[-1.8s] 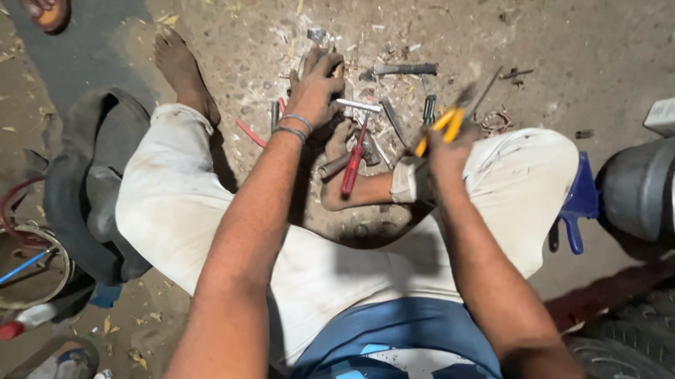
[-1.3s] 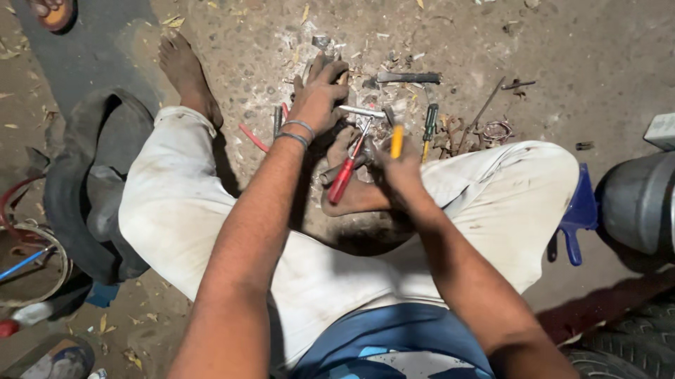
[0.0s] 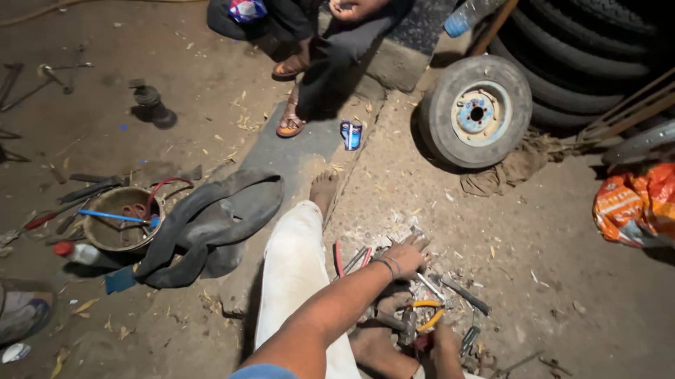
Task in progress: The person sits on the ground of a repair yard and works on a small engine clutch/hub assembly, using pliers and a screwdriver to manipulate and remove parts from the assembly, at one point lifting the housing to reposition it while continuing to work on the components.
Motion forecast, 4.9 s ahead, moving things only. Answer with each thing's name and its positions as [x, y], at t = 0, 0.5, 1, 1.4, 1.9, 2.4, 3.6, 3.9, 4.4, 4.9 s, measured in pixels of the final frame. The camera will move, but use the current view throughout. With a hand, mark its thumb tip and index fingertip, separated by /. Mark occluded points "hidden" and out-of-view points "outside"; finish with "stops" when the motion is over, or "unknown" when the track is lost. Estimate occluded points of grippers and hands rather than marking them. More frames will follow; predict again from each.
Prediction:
red-handled screwdriver: [424, 339] [450, 326] [453, 341] [449, 348] [444, 356] [443, 359] [417, 338] [410, 342] [414, 341] [406, 341]
silver tubular socket wrench: [430, 285] [430, 285] [430, 285] [430, 285] [430, 285] [430, 285] [430, 285] [430, 285] [430, 285] [429, 300]
left hand: [416, 280]/[424, 274] [421, 280]/[427, 269] [425, 278]/[433, 258] [419, 275]/[420, 265] [412, 293]/[418, 286] [413, 295]/[416, 288] [413, 285]/[423, 279] [410, 287]/[423, 282] [420, 274]/[420, 245] [423, 280]/[423, 247]
right hand: [435, 317]/[429, 320] [455, 301]/[451, 306] [445, 323]/[455, 303] [437, 343]/[446, 323] [430, 342]/[437, 324] [431, 340]/[436, 323] [423, 299]/[424, 295] [419, 301]/[421, 299] [436, 295]/[431, 300] [437, 304]/[433, 310]

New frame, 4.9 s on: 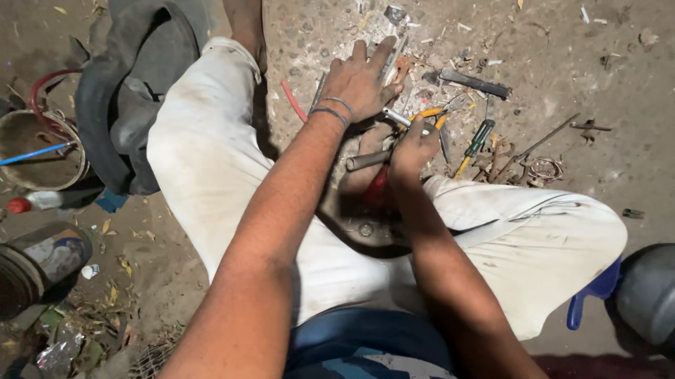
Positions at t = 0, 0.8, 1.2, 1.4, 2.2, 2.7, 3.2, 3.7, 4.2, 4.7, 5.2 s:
red-handled screwdriver: [381, 179] [423, 142] [403, 145] [397, 170] [478, 136] [465, 152] [463, 150] [461, 149] [459, 147] [489, 121] [481, 103]
round metal hub assembly: [386, 74] [395, 73] [393, 75] [392, 73] [389, 70] [382, 74] [382, 74] [409, 74] [397, 81] [391, 74] [389, 69]
silver tubular socket wrench: [402, 120] [409, 93] [396, 93] [394, 93] [403, 101] [410, 114] [413, 120] [398, 117] stops
left hand: [397, 89]/[388, 36] [421, 42]/[423, 25] [416, 44]/[414, 20] [414, 42]/[410, 29] [412, 42]/[408, 34] [404, 64]/[416, 48] [402, 109]/[404, 100] [382, 92]/[381, 88] [378, 91]/[389, 85] stops
right hand: [423, 109]/[421, 115] [423, 89]/[425, 99] [421, 97]/[414, 110] [410, 109]/[407, 131] [407, 117]/[424, 120] [400, 116]/[418, 116] [406, 121]/[417, 107] [428, 146]/[432, 149] [452, 164]/[463, 137] [511, 126]/[522, 114] [507, 95]/[516, 87]

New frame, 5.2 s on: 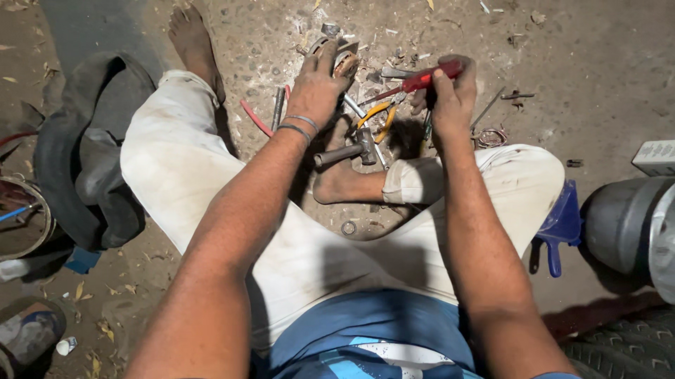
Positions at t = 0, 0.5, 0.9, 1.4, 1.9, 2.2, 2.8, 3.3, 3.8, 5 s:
red-handled screwdriver: [419, 81] [403, 58] [394, 55] [401, 43] [399, 42] [397, 40] [413, 50] [399, 55] [346, 108] [403, 55]
round metal hub assembly: [335, 62] [336, 60] [333, 56] [332, 54] [330, 57] [330, 55] [333, 75] [328, 78] [328, 76] [321, 87]
silver tubular socket wrench: [355, 107] [355, 107] [355, 107] [352, 96] [335, 78] [337, 76] [347, 83] [342, 88] stops
left hand: [336, 89]/[343, 88] [339, 89]/[346, 86] [339, 85]/[347, 83] [342, 84]/[350, 72] [321, 92]/[325, 30] [330, 91]/[334, 24] [335, 105]/[352, 63] [325, 105]/[342, 64] [334, 105]/[341, 62] [332, 71]/[321, 58]
right hand: [437, 69]/[442, 62] [391, 50]/[401, 55] [371, 57]/[381, 64] [351, 93]/[350, 94] [340, 88]/[343, 94] [341, 84]/[344, 91] [353, 85]/[350, 97] [343, 92]/[350, 97] [357, 108]/[357, 88] [350, 90]/[344, 100]

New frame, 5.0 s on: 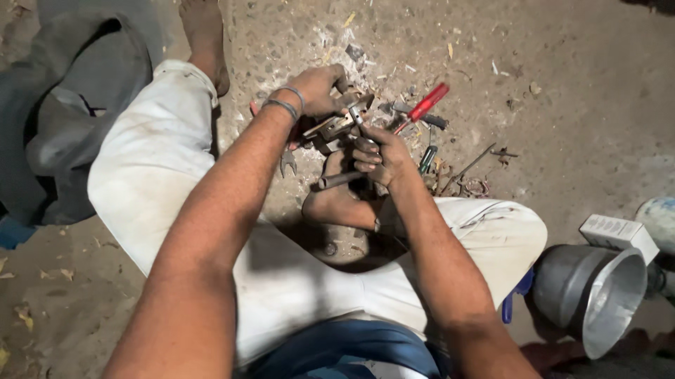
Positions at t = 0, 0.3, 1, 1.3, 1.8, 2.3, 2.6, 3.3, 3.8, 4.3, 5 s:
red-handled screwdriver: [423, 107] [387, 112] [414, 106] [415, 116] [419, 111] [354, 139] [357, 137] [352, 132] [361, 135] [403, 121] [398, 123]
red-handled pliers: [281, 140] [281, 140] [281, 140] [281, 140] [281, 140] [281, 140] [281, 140] [272, 77] [290, 8] [309, 8] [335, 36]
left hand: [351, 103]/[341, 87] [339, 110]/[332, 91] [344, 102]/[332, 88] [344, 106]/[334, 91] [340, 112]/[332, 96] [332, 95]/[326, 84] [264, 103]/[246, 88] outside outside [343, 17]/[362, 1] [353, 35]/[371, 22]
right hand: [366, 126]/[357, 134] [352, 137]/[356, 132] [360, 124]/[349, 134] [362, 128]/[354, 137] [354, 130]/[348, 141] [358, 146]/[360, 127] [358, 144]/[360, 125] [357, 143]/[360, 127] [361, 142]/[363, 127] [354, 131]/[357, 134] [354, 133]/[359, 133]

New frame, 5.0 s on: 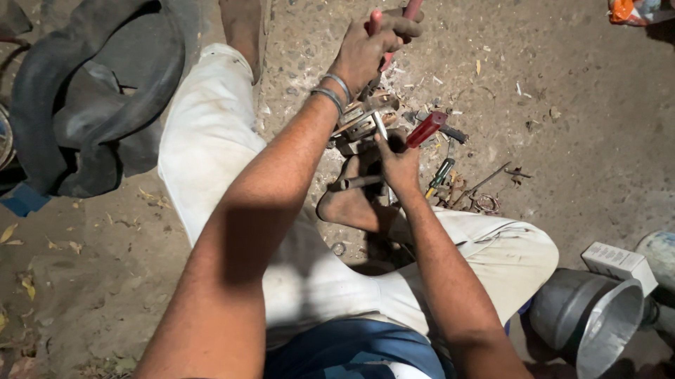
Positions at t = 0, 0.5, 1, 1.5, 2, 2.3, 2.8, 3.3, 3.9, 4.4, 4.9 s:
red-handled screwdriver: [423, 133] [421, 134] [420, 133] [428, 125] [347, 176] [364, 169] [447, 116] [451, 114] [357, 179] [448, 117] [451, 111]
red-handled pliers: [389, 44] [392, 47] [397, 48] [402, 51] [395, 52] [386, 52] [384, 52] [384, 50] [379, 53] stops
left hand: [395, 43]/[413, 32] [402, 18]/[408, 42] [413, 22]/[415, 44] [421, 31]/[427, 28] [410, 22]/[417, 36] [405, 16]/[410, 35] [399, 16]/[411, 33] [395, 18]/[410, 36] [390, 13]/[405, 31] [391, 17]/[408, 32] [391, 20]/[405, 35]
right hand: [378, 138]/[383, 138] [377, 137]/[384, 141] [376, 138]/[385, 137] [376, 135]/[380, 144] [391, 143]/[396, 136] [381, 153]/[387, 151] [390, 136]/[390, 154] [383, 139]/[378, 152] [389, 151]/[396, 146] [387, 139]/[378, 152] [386, 140]/[382, 153]

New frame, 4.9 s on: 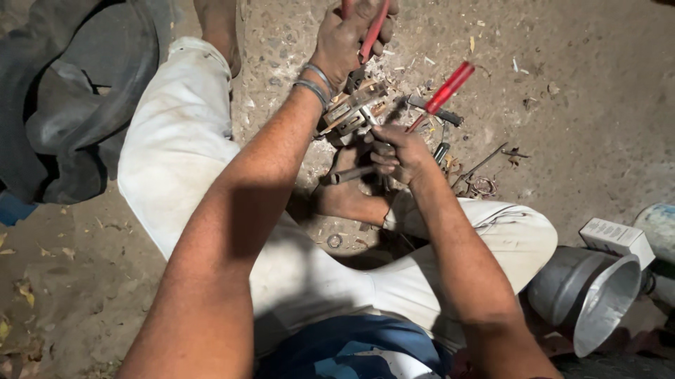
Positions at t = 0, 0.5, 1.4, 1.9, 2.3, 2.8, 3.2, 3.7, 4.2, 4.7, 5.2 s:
red-handled screwdriver: [443, 95] [348, 173] [437, 105] [350, 155] [414, 130] [348, 160] [436, 106] [438, 103] [434, 104] [425, 118] [344, 152]
left hand: [374, 0]/[391, 15] outside/[388, 11] outside/[389, 8] outside/[392, 11] outside/[382, 9] outside/[388, 9] outside/[387, 10] outside/[383, 4] outside/[385, 4] outside/[381, 2] outside/[382, 5]
right hand: [377, 128]/[373, 142] [373, 143]/[383, 140] [383, 128]/[365, 133] [369, 134]/[375, 131] [369, 133]/[372, 136] [369, 141]/[376, 136] [371, 128]/[362, 134] [373, 131]/[367, 139] [378, 123]/[366, 136] [370, 129]/[371, 136] [367, 150]/[373, 142]

